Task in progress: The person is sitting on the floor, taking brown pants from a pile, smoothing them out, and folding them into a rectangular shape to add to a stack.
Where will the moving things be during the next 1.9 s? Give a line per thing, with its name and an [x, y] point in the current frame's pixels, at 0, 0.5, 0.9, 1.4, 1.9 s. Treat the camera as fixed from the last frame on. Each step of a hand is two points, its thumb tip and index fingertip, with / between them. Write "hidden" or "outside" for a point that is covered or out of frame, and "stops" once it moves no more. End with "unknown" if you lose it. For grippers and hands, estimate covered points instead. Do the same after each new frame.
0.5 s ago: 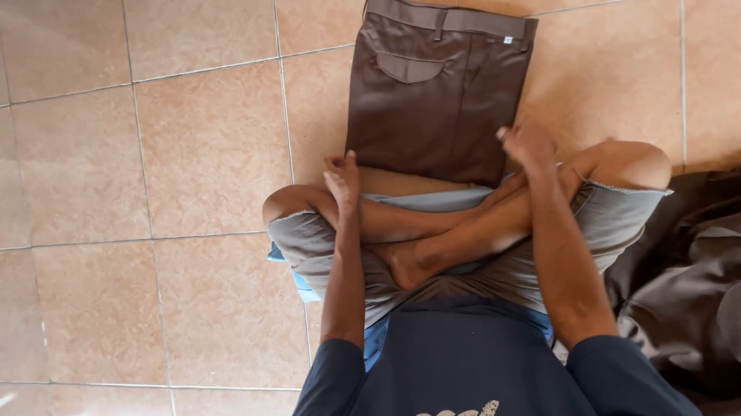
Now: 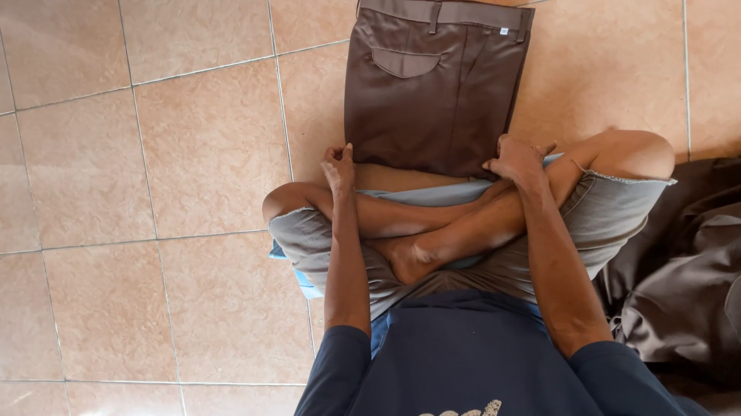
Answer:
folded brown pants: [434, 90] [433, 90] [419, 91] [386, 87] [389, 86]
left hand: [346, 144]/[345, 148] [346, 146]/[339, 151] [344, 151]/[335, 161] [323, 136]/[315, 136] [382, 148]/[338, 134]
right hand: [486, 164]/[499, 157] [498, 155]/[504, 147] [504, 100]/[516, 90] [474, 111]/[496, 98] [479, 98]/[492, 92]

